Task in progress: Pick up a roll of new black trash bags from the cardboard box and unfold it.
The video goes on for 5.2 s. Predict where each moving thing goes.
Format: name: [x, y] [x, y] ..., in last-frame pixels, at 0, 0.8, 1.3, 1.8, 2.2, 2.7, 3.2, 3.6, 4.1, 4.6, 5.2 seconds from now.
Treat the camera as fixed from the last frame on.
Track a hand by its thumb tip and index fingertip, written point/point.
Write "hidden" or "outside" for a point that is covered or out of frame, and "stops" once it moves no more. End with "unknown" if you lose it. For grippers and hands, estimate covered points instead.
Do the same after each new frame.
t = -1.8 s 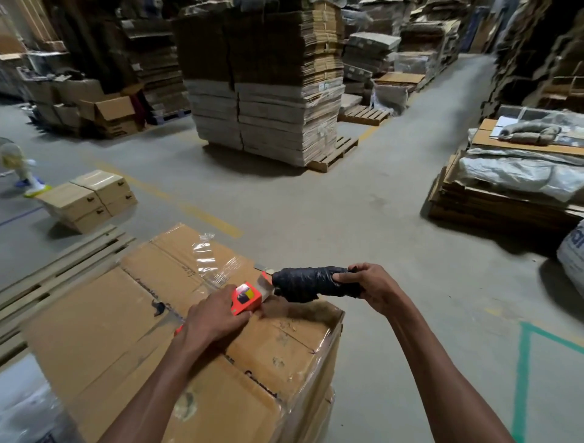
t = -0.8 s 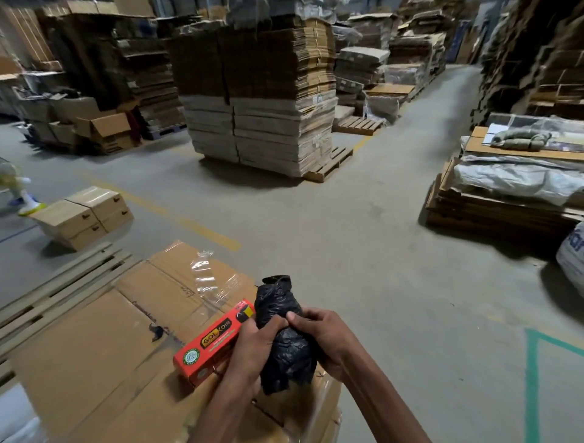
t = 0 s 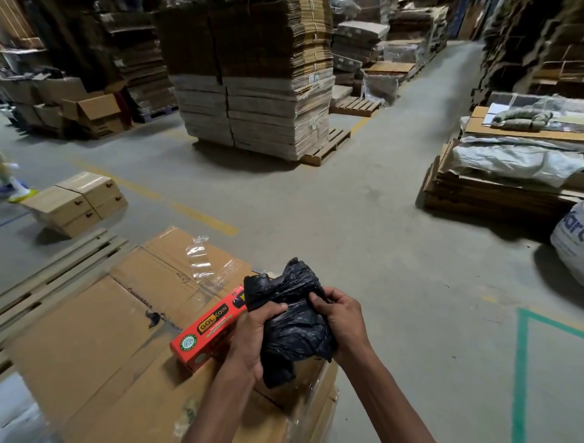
roll of black trash bags: [274, 327] [269, 323] [268, 326] [264, 322] [261, 326] [267, 329] [266, 323] [276, 337] [270, 360] [272, 327] [274, 315]
black trash bag: hidden [317, 350] [331, 332] [323, 353] [320, 344] [327, 337] [324, 314] [316, 317] [303, 324] [325, 292] [317, 288]
left hand: [291, 308]/[293, 297] [291, 308]/[291, 305] [291, 312]/[291, 303] [284, 311]/[282, 299] [281, 311]/[290, 304] [285, 319]/[294, 310] [266, 311]/[279, 302] [282, 330]/[288, 323] [294, 355]/[275, 361] [303, 318]/[287, 333] [300, 304]/[291, 312]
right hand: [307, 298]/[306, 295] [283, 334]/[277, 294] [305, 325]/[304, 321] [278, 310]/[276, 313] [280, 303]/[275, 307] [298, 304]/[299, 313] [317, 297]/[303, 300] [329, 308]/[310, 309] [319, 316]/[300, 312] [313, 295]/[322, 308] [302, 307]/[291, 351]

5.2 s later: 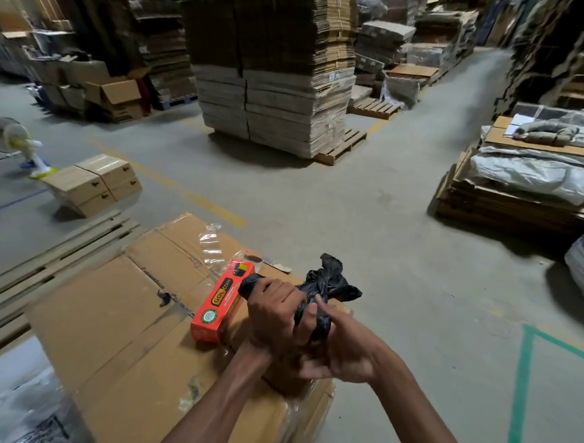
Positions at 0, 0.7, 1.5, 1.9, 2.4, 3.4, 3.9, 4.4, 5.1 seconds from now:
roll of black trash bags: [283, 303] [291, 320] [282, 313] [280, 322] [281, 326] [286, 333] [283, 333] [274, 325] [267, 308]
black trash bag: [327, 281] [337, 280] [335, 302] [342, 307] [351, 316] [335, 302] [326, 294] [324, 329] [327, 318]
left hand: [310, 294]/[300, 302] [295, 345]/[298, 326] [306, 340]/[310, 325] [292, 359]/[295, 339] [306, 355]/[308, 332] [311, 361]/[315, 336] [302, 351]/[297, 339] [309, 275]/[306, 288] [292, 282]/[291, 283]
right hand: [310, 298]/[297, 341] [302, 288]/[294, 296] [285, 303]/[282, 308] [302, 297]/[290, 302] [311, 337]/[297, 293] [301, 344]/[289, 322] [312, 314]/[301, 303] [287, 311]/[282, 310] [305, 280]/[302, 290]

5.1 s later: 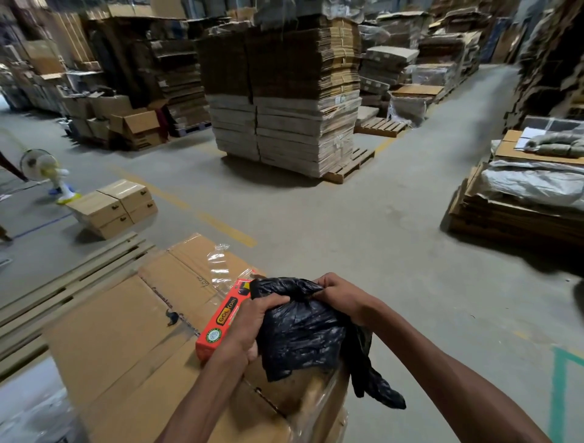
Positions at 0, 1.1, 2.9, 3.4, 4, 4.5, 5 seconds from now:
roll of black trash bags: [269, 327] [267, 321] [302, 255] [292, 297] [287, 326] [272, 356] [263, 371]
black trash bag: [328, 338] [341, 332] [409, 329] [387, 331] [379, 344] [376, 356] [364, 348]
left hand: [293, 301]/[293, 302] [282, 284]/[276, 287] [291, 225]/[289, 236] [301, 297]/[285, 291] [282, 324]/[277, 308] [318, 369]/[275, 317] [294, 314]/[307, 336]
right hand: [307, 299]/[303, 309] [304, 292]/[311, 296] [427, 270]/[420, 263] [386, 273]/[378, 267] [379, 284]/[372, 280] [374, 298]/[372, 297] [358, 297]/[350, 283]

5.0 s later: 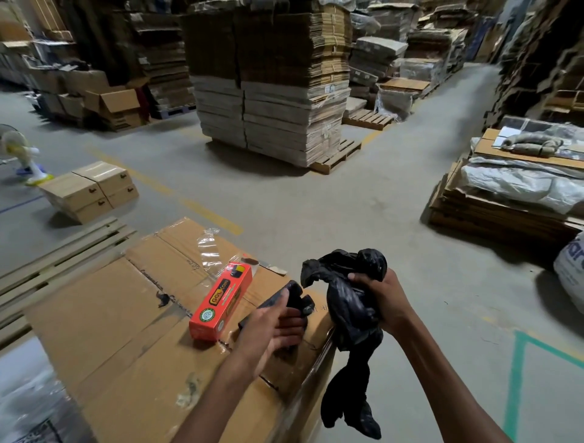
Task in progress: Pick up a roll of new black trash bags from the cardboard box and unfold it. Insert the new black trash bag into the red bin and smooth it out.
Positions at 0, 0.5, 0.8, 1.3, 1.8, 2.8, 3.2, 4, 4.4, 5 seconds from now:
black trash bag: [353, 324] [344, 314] [342, 299] [335, 312] [387, 353] outside outside outside outside outside
left hand: [288, 293]/[300, 315] [307, 291]/[310, 285] [281, 281]/[285, 282] [274, 274]/[283, 278] [311, 305]/[315, 293] outside outside outside outside outside
right hand: [348, 277]/[342, 265] [343, 284]/[339, 277] [380, 261]/[366, 268] [375, 283]/[362, 285] [460, 350]/[459, 333] outside outside outside outside outside

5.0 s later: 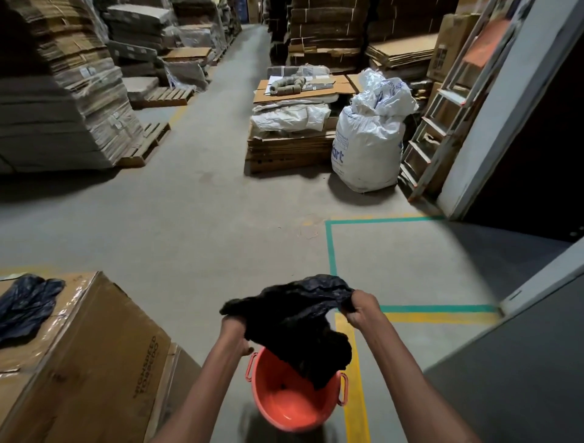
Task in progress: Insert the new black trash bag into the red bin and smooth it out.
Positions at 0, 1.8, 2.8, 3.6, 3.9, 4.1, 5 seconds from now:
black trash bag: [297, 324] [304, 355] [277, 364] [288, 400] [290, 380] [290, 379] [290, 353]
left hand: [245, 314]/[253, 310] [203, 351]/[204, 350] [212, 340]/[215, 362] [234, 366]/[236, 378] [235, 372]/[236, 385] [240, 362]/[241, 380] [239, 329]/[237, 339]
right hand: [346, 301]/[339, 294] [381, 333]/[380, 332] [351, 356]/[358, 370] [354, 384]/[354, 396] [344, 382]/[349, 393] [348, 373]/[351, 385] [346, 334]/[345, 344]

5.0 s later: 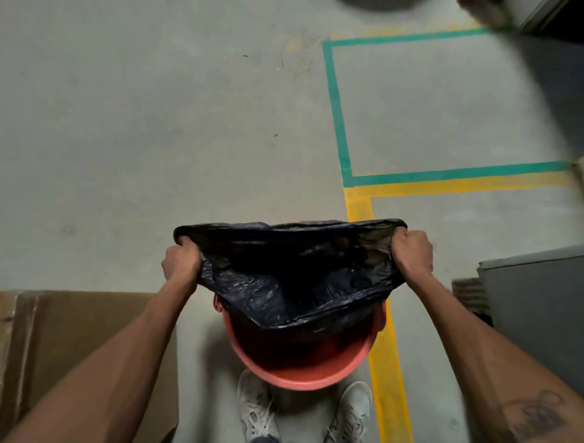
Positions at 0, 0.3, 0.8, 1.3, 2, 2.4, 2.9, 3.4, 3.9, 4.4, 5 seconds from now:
black trash bag: [292, 272] [289, 259] [292, 272] [293, 289] [282, 247] [292, 277] [298, 294] [300, 309] [305, 300] stops
left hand: [180, 238]/[183, 254] [184, 223]/[180, 239] [211, 260]/[197, 277] [198, 280]/[202, 293] [184, 231]/[181, 242] [212, 279]/[196, 307] [226, 371]/[220, 372] [235, 389]/[242, 392] [253, 380]/[262, 393] [217, 312]/[225, 316] [309, 337]/[299, 321]
right hand: [404, 230]/[399, 247] [394, 215]/[397, 224] [385, 255]/[390, 260] [389, 245]/[393, 269] [378, 199]/[381, 215] [371, 255]/[385, 269] [375, 321]/[383, 308] [375, 378]/[374, 376] [357, 386]/[359, 388] [391, 344]/[390, 345] [390, 291]/[395, 295]

